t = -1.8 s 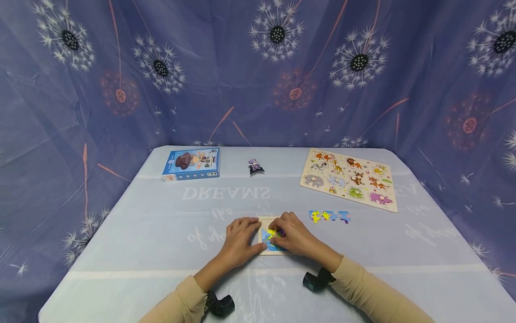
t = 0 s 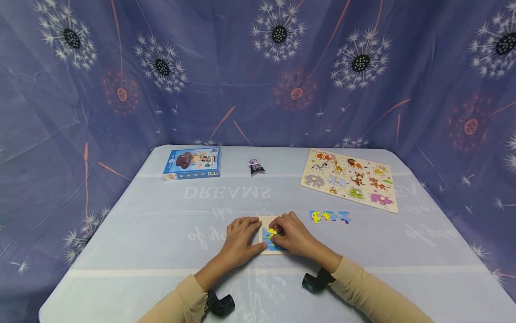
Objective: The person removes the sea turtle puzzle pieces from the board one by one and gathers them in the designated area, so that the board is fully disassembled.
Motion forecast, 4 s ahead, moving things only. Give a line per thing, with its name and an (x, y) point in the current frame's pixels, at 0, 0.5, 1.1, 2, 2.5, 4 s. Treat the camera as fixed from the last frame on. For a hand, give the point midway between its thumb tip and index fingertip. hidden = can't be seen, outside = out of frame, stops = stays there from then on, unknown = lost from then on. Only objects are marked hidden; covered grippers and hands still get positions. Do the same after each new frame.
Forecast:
blue and yellow puzzle piece: (269, 232) (281, 228) (305, 226) (317, 230) (318, 230) hidden
right hand: (272, 236) (284, 230) (309, 229) (324, 232) (324, 234) (295, 235)

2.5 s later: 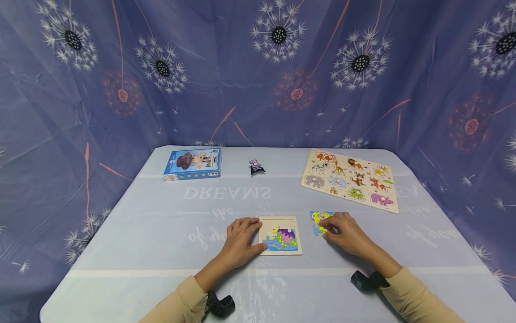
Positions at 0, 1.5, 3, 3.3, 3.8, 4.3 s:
right hand: (324, 234) (295, 236) (283, 238) stops

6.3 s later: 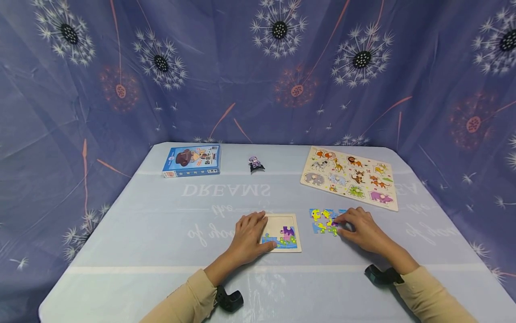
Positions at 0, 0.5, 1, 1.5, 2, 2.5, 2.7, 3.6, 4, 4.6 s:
purple and blue puzzle piece: (289, 231) (289, 231) (289, 231) (289, 231) (288, 231) (288, 231) (288, 231) (287, 231) (303, 227) (344, 225)
right hand: (339, 229) (337, 229) (315, 234) (296, 235) (292, 234) (292, 235) (292, 235) (292, 234) (308, 229) (350, 228)

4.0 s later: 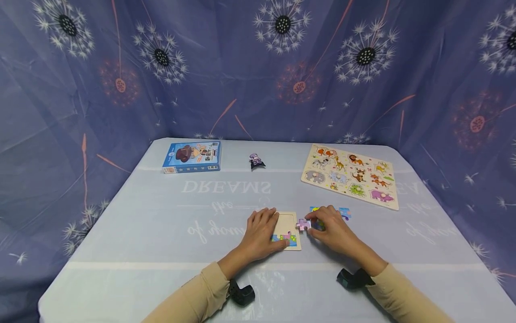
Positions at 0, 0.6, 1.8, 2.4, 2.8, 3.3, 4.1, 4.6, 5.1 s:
purple and blue puzzle piece: (304, 225) (345, 224) (350, 227) stops
right hand: (309, 227) (351, 226) (355, 229) (324, 226) (298, 231) (278, 241) (270, 245) stops

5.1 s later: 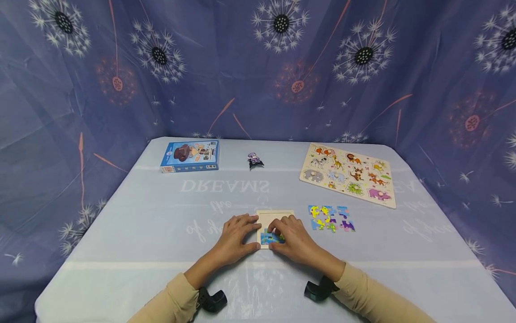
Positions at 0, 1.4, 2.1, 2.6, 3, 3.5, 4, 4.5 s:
blue corner puzzle piece: (267, 238) (301, 238) (322, 242) stops
right hand: (269, 243) (306, 241) (327, 246) (327, 246) (324, 244) (296, 241) (281, 242) (281, 242)

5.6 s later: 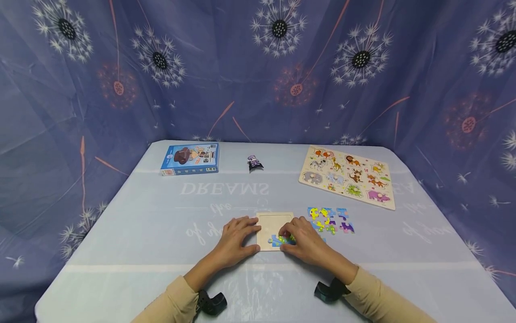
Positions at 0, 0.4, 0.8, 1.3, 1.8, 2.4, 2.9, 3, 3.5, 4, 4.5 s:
blue and green puzzle piece: (277, 241) (277, 241) (276, 241) (277, 240) (284, 239) (329, 238) (335, 243) (335, 243) (335, 244) (335, 244) hidden
right hand: (281, 246) (281, 244) (280, 244) (280, 245) (289, 242) (334, 243) (342, 246) (342, 247) (342, 248) (336, 246) (308, 243)

